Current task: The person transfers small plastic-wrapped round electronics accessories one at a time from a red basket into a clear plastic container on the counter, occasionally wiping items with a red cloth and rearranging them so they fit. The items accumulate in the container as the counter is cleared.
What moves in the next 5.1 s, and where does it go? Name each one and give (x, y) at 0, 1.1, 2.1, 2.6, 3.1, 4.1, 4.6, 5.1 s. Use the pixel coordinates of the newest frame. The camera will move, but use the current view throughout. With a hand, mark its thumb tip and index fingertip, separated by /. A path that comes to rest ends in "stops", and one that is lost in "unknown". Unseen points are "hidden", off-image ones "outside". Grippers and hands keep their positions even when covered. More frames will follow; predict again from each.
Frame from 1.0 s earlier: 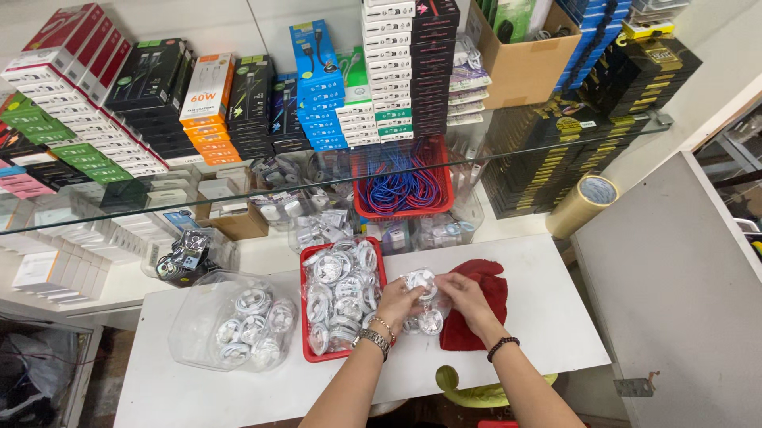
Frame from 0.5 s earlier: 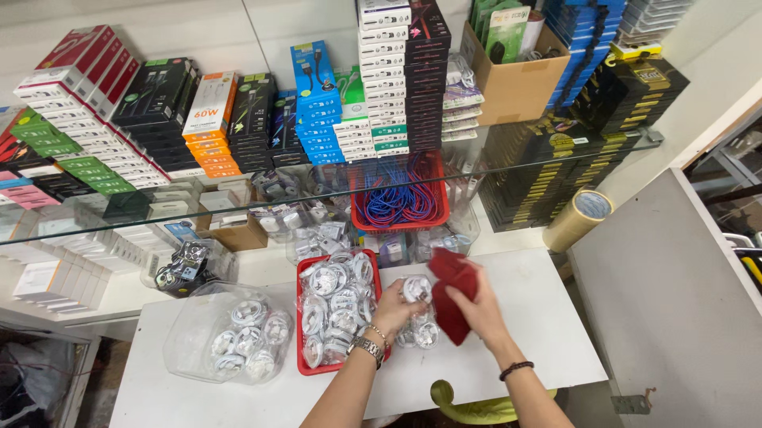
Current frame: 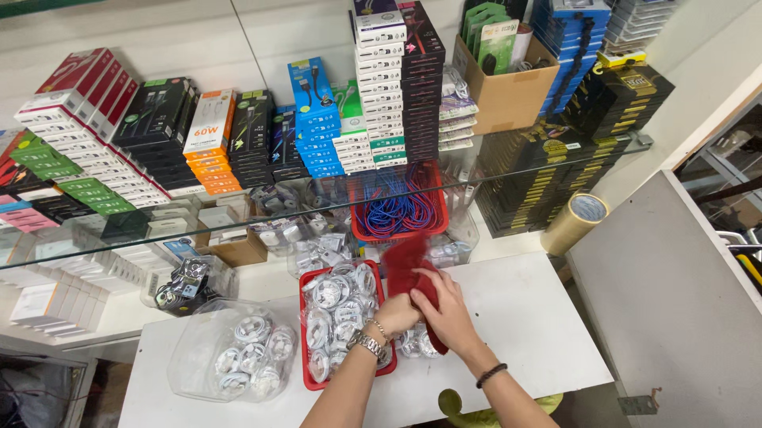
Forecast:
red cloth: (411, 276) (483, 305) (483, 305) (483, 305) (483, 305) (483, 305) (483, 305) (468, 319)
plastic-wrapped white cable coil: hidden (406, 293) (385, 279) (284, 276) (272, 293) (247, 325) stops
plastic-wrapped white cable coil: hidden (422, 312) (422, 312) (422, 312) (422, 312) (422, 312) (407, 303) (408, 295)
left hand: (422, 313)/(418, 310) (403, 285)/(399, 280) (386, 273)/(384, 260) (277, 278)/(263, 262) (274, 333)/(272, 312) (390, 292)/(392, 298) (399, 303)/(390, 288) (406, 289)/(415, 285)
right hand: (425, 281)/(432, 264) (403, 268)/(400, 264) (390, 276)/(390, 266) (296, 270)/(302, 258) (266, 325)/(261, 320) (429, 296)/(433, 285) (414, 306)/(417, 295) (463, 313)/(467, 294)

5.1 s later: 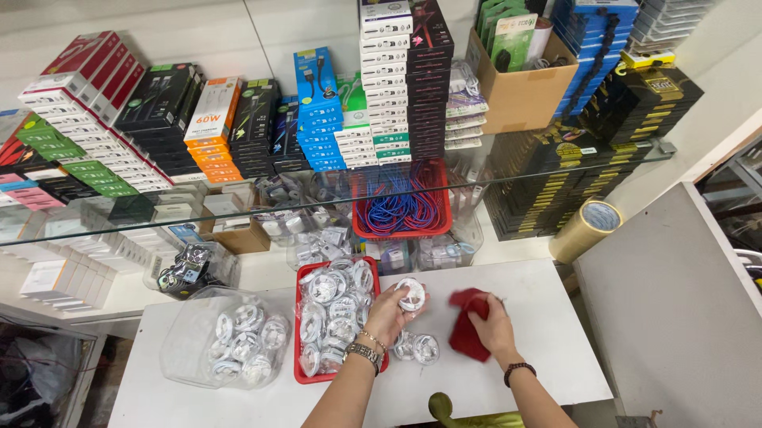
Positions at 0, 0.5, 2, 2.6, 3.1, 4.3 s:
red cloth: (472, 322) (456, 268) (418, 267) (463, 301) stops
plastic-wrapped white cable coil: (411, 295) (414, 279) (396, 248) (327, 261) (225, 286) hidden
left hand: (410, 287)/(420, 284) (413, 279)/(418, 273) (396, 246)/(406, 240) (342, 257)/(335, 249) (217, 272)/(219, 266) (353, 265)/(354, 266)
right hand: (468, 315)/(472, 296) (455, 253)/(457, 245) (417, 255)/(429, 240) (390, 253)/(388, 241) (273, 270)/(271, 253) (411, 281)/(419, 281)

